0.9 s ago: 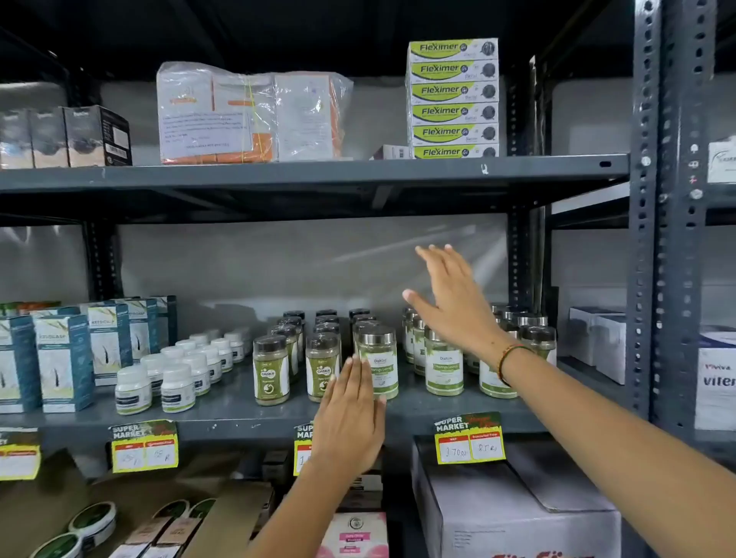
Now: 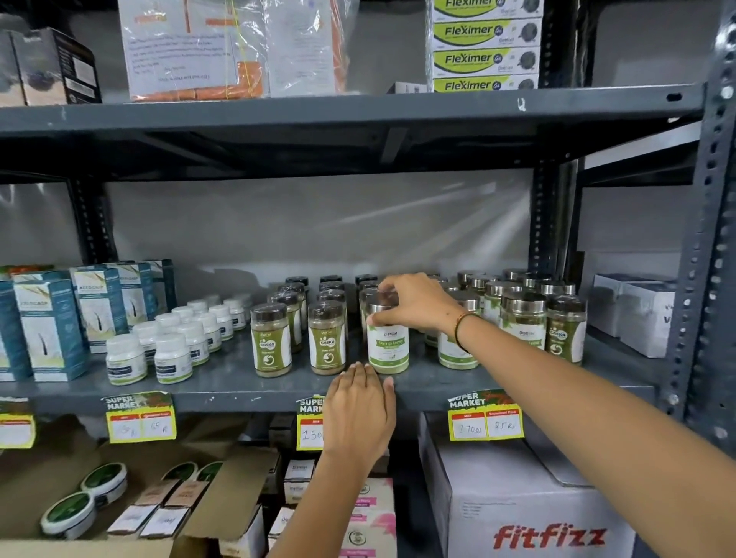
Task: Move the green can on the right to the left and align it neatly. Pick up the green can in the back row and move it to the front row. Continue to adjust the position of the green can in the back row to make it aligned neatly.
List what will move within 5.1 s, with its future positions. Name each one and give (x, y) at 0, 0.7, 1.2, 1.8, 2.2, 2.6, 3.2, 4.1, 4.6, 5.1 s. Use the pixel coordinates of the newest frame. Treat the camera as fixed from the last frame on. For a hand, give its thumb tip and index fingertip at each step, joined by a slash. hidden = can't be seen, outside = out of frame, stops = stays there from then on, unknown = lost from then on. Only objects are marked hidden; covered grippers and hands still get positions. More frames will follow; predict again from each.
light green jar with white label and silver lid: (388, 336) (581, 344) (626, 344) (617, 340) stops
olive green jar with dark lid: (565, 330) (565, 330) (565, 330) (565, 330) (565, 332) (566, 308) (430, 258) (385, 335) stops
left hand: (386, 379)/(366, 373) (387, 385)/(366, 388) (387, 387)/(365, 389) (388, 386)/(365, 390) (387, 387)/(363, 390) (386, 387)/(364, 388) (387, 383)/(367, 383) (386, 381)/(365, 374) (386, 383)/(364, 373) (386, 386)/(364, 380)
right hand: (365, 320)/(380, 291) (545, 310)/(554, 286) (592, 320)/(604, 297) (574, 296)/(596, 264) (555, 328)/(545, 294) (554, 303)/(548, 271) (429, 262)/(424, 217) (380, 332)/(368, 297) (454, 284)/(459, 246) (581, 313)/(600, 297)

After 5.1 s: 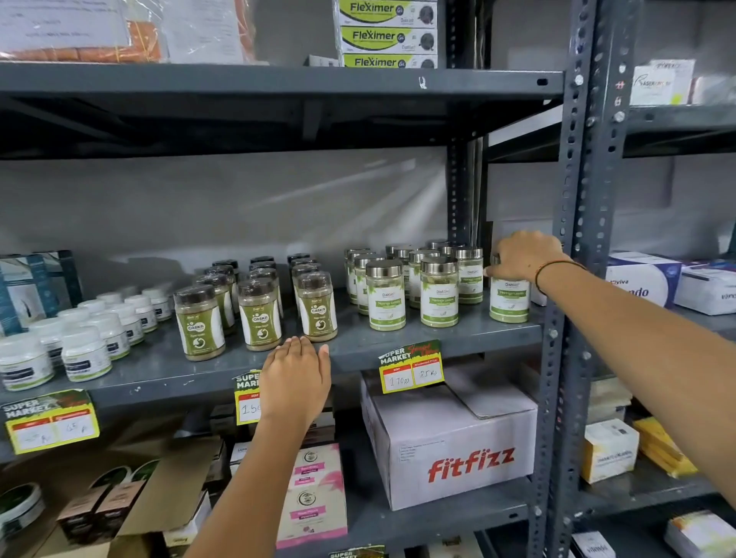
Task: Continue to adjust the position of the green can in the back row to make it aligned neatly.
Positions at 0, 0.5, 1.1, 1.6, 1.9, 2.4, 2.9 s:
light green jar with white label and silver lid: (509, 290) (489, 288) stops
right hand: (484, 270)/(499, 256) (471, 280)/(474, 254) (460, 259)/(468, 239) (423, 283)/(428, 255) (411, 266)/(425, 237) (306, 304)/(303, 262) (304, 306)/(304, 270)

